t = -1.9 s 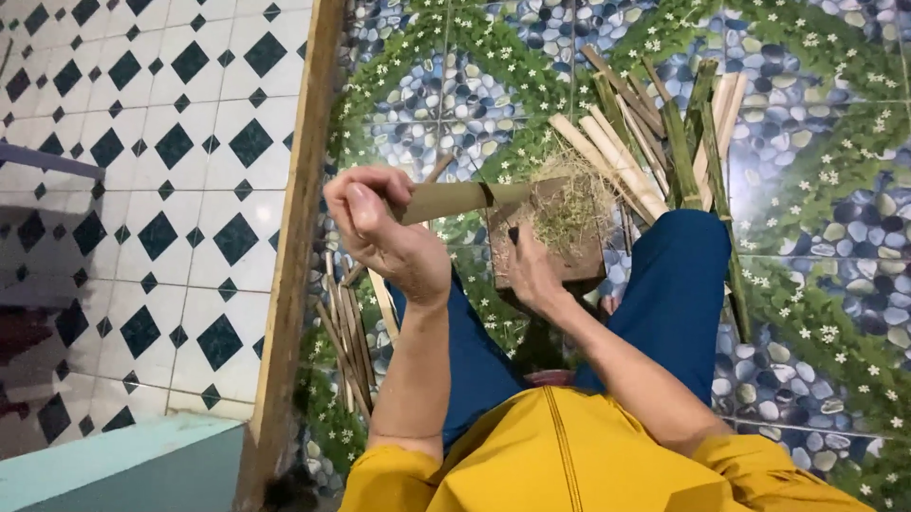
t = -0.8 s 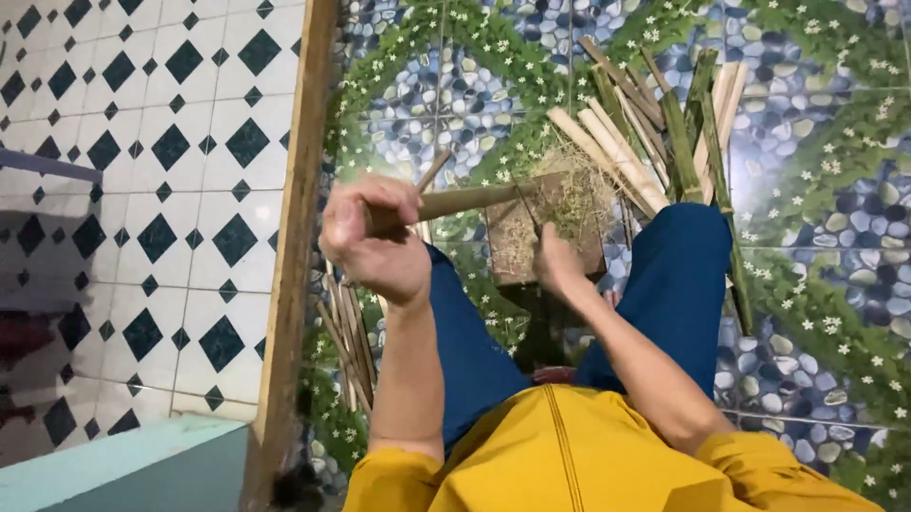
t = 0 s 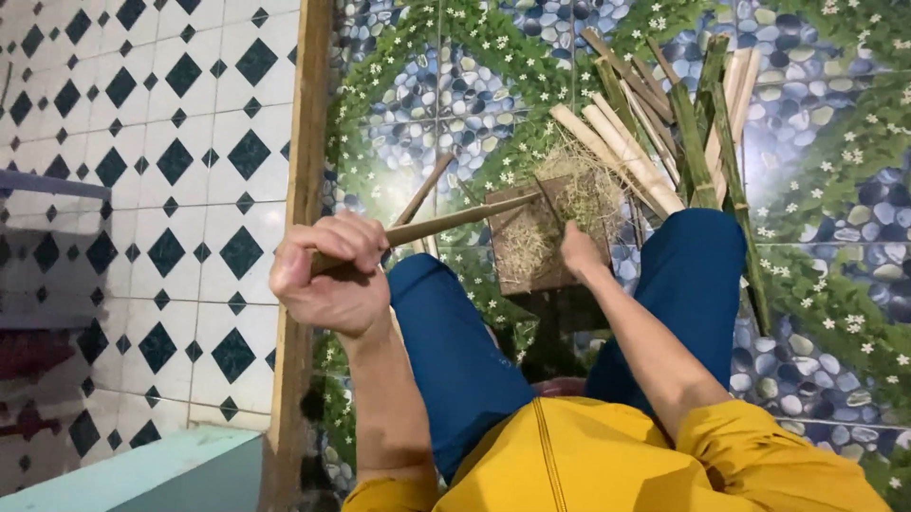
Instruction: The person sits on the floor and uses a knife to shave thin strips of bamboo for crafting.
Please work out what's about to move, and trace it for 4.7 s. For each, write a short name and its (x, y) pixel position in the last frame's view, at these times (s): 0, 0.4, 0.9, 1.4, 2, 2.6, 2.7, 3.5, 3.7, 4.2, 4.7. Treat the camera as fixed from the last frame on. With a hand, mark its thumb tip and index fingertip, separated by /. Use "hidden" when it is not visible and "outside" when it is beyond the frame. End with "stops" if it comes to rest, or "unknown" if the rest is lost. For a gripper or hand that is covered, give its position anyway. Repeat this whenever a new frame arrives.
flat bamboo strip: (434, 225) (439, 218) (438, 218) (437, 221) (439, 221) (436, 209) (434, 210) (420, 213) (415, 216) (418, 211) (426, 211)
dark-bladed knife: (549, 205) (523, 208) (545, 199) (544, 194) (545, 200) (522, 207) (490, 216) (507, 211) (541, 203) (502, 212) (484, 219)
left hand: (291, 250)/(341, 259) (308, 229)/(356, 243) (306, 232)/(354, 248) (323, 228)/(366, 249) (320, 236)/(361, 259) (298, 202)/(342, 198) (298, 207)/(340, 217) (262, 221)/(301, 232) (256, 228)/(297, 238) (277, 215)/(293, 215) (272, 222)/(308, 228)
right hand: (568, 238)/(570, 229) (531, 241)/(529, 227) (566, 233)/(560, 225) (567, 247)/(559, 226) (557, 238)/(558, 227) (528, 247)/(530, 225) (497, 248)/(499, 226) (526, 237)/(524, 233) (557, 242)/(557, 233) (514, 247)/(518, 242) (486, 252)/(488, 233)

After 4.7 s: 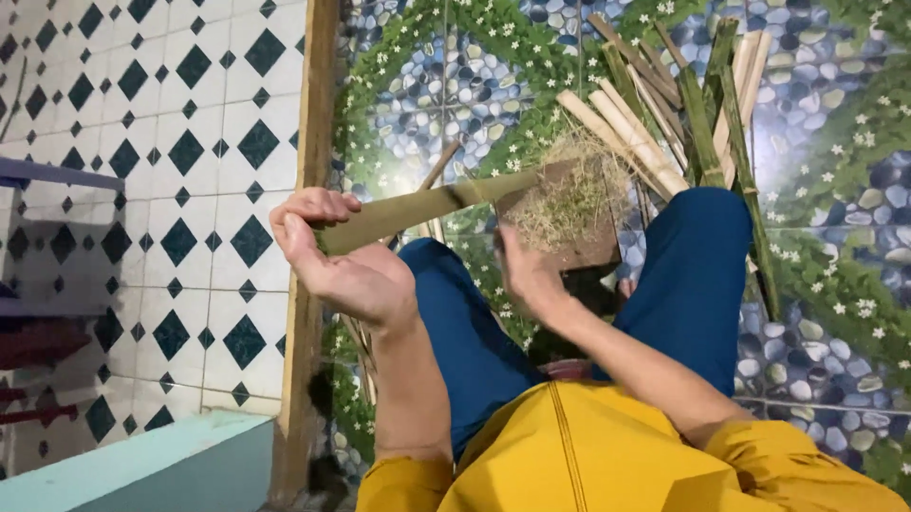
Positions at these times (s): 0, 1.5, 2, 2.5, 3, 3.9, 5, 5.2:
flat bamboo strip: (430, 205) (435, 207) (428, 207) (425, 207) (426, 197) (447, 197) (443, 198) (434, 198)
dark-bladed knife: (490, 216) (452, 212) (481, 200) (523, 214) (530, 206) (487, 211) (548, 206) (551, 202)
left hand: (279, 215)/(314, 222) (281, 213)/(321, 226) (279, 213)/(318, 220) (268, 230)/(320, 225) (275, 211)/(317, 220) (343, 202)/(369, 203) (305, 222)/(338, 223) (320, 225)/(343, 211)
right hand: (492, 249)/(494, 231) (498, 261)/(489, 224) (518, 250)/(517, 216) (539, 249)/(538, 241) (541, 218)/(537, 236) (504, 244)/(492, 229) (567, 242)/(568, 225) (567, 233)/(568, 223)

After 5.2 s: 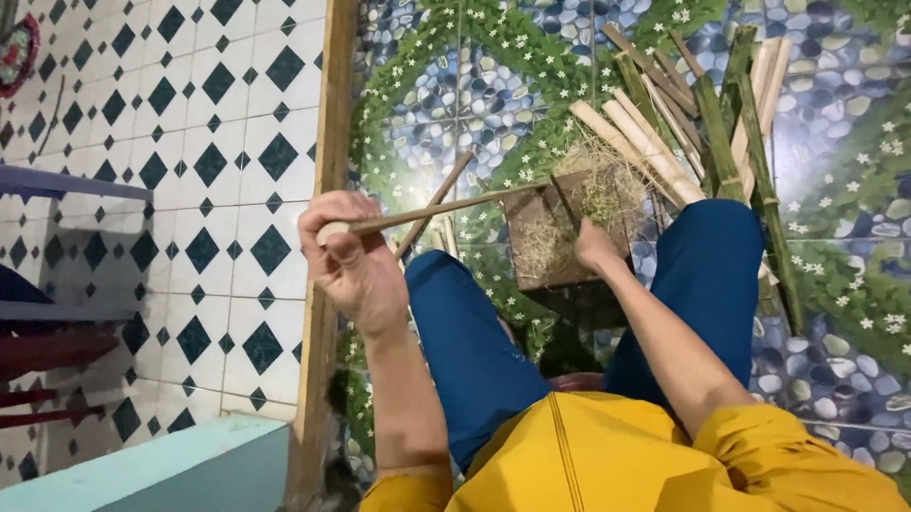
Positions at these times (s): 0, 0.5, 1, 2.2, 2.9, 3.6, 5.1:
flat bamboo strip: (441, 208) (449, 223) (453, 227) (473, 228) stops
dark-bladed knife: (567, 205) (520, 175) (492, 190) (511, 195) (496, 212) (456, 220) (534, 220)
left hand: (329, 236)/(353, 221) (387, 199)/(392, 195) (417, 199)/(410, 207) (419, 195)/(410, 207) (395, 193)/(386, 212) (387, 196)/(380, 214) (399, 208)/(400, 210)
right hand: (583, 236)/(584, 226) (537, 233)/(542, 211) (540, 255)/(530, 230) (547, 260)/(548, 241) (513, 256)/(510, 233) (485, 268)/(478, 242) (551, 261)/(549, 230)

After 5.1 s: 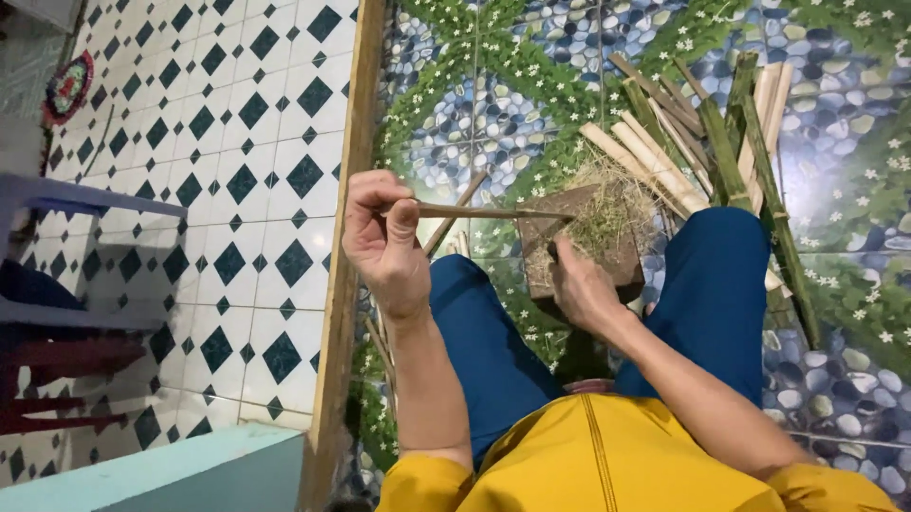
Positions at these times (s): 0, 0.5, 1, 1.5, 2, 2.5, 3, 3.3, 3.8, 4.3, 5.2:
flat bamboo strip: (477, 212) (481, 212) (468, 219) (462, 213) (462, 216) (453, 216) (454, 215) (448, 212) (471, 209) (462, 219) (462, 226)
dark-bladed knife: (541, 232) (585, 236) (527, 239) (528, 228) (546, 240) (584, 235) (548, 230) (532, 222) (466, 211) (456, 195) (526, 223)
left hand: (411, 193)/(412, 198) (384, 200)/(390, 205) (384, 210)/(385, 215) (352, 201)/(358, 206) (351, 204)/(354, 215) (333, 199)/(325, 194) (326, 192)/(325, 161) (329, 191)/(329, 160) (356, 178)/(373, 146) (329, 188)/(387, 185) (352, 190)/(404, 199)
right hand: (558, 271)/(556, 242) (611, 272)/(603, 252) (541, 269)/(538, 249) (548, 265)/(554, 251) (559, 275)/(558, 251) (599, 269)/(602, 263) (556, 278)/(565, 270) (545, 265)/(547, 252) (487, 248)/(479, 218) (501, 239)/(486, 215) (563, 273)/(558, 242)

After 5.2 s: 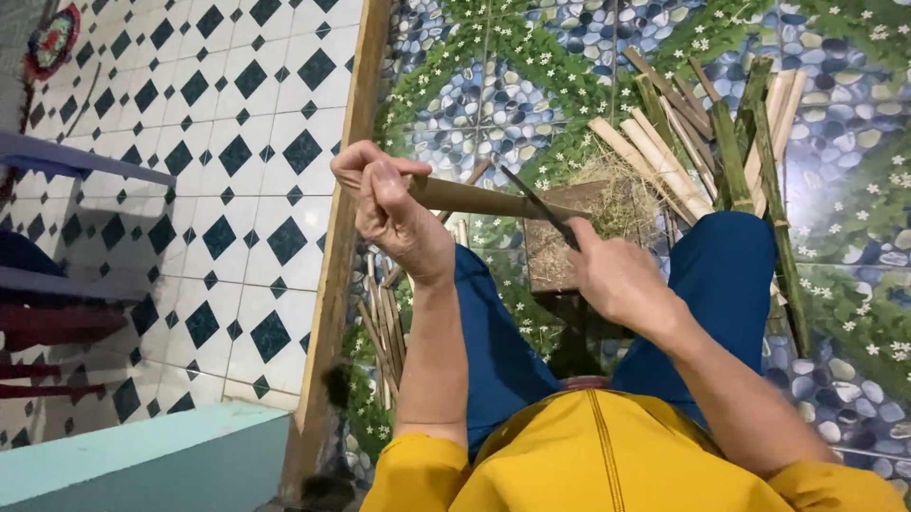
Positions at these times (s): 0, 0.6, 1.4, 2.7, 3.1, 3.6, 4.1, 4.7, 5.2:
flat bamboo strip: (491, 202) (494, 209) (496, 199) (510, 208) (498, 202) (493, 201) (491, 206) (500, 220) (504, 228)
dark-bladed knife: (542, 208) (563, 220) (463, 188) (561, 237) (516, 236) (539, 239) (596, 231) (560, 233) (585, 252)
left hand: (382, 155)/(432, 170) (395, 167)/(443, 186) (385, 162)/(430, 172) (401, 179)/(442, 219) (368, 174)/(416, 198) (344, 178)/(397, 197) (338, 188)/(389, 204) (358, 211)/(391, 251) (368, 231)/(390, 276)
right hand: (577, 260)/(573, 230) (605, 257)/(598, 233) (522, 242)/(505, 203) (584, 270)/(575, 246) (546, 287)/(532, 241) (558, 270)/(553, 249) (602, 267)/(599, 249) (583, 274)/(572, 246) (602, 292)/(597, 267)

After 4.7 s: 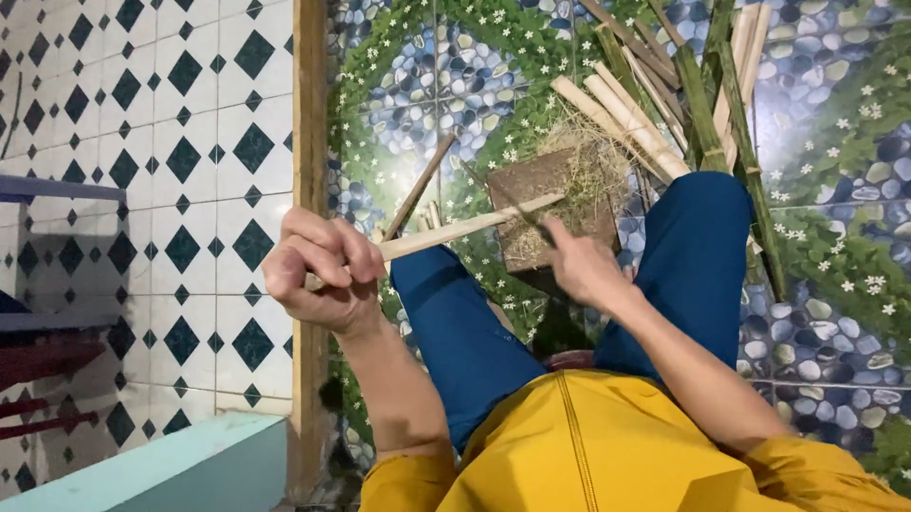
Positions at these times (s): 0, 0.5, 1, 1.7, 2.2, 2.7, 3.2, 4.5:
flat bamboo strip: (448, 232) (455, 237) (432, 224) (430, 224) (426, 229) (428, 226) (425, 223) (399, 241)
dark-bladed knife: (527, 215) (558, 224) (543, 215) (533, 215) (574, 213) (559, 210) (568, 205) (475, 200)
left hand: (287, 247)/(333, 284) (304, 265)/(338, 307) (255, 237)/(314, 271) (243, 240)/(310, 258) (242, 249)/(307, 261) (234, 256)/(303, 257) (227, 249)/(295, 245) (275, 233)/(329, 234)
right hand: (554, 256)/(541, 226) (578, 263)/(572, 237) (562, 253)/(556, 228) (549, 248)/(538, 223) (583, 240)/(592, 230) (569, 244)/(568, 223) (579, 241)/(577, 225) (515, 261)/(501, 218)

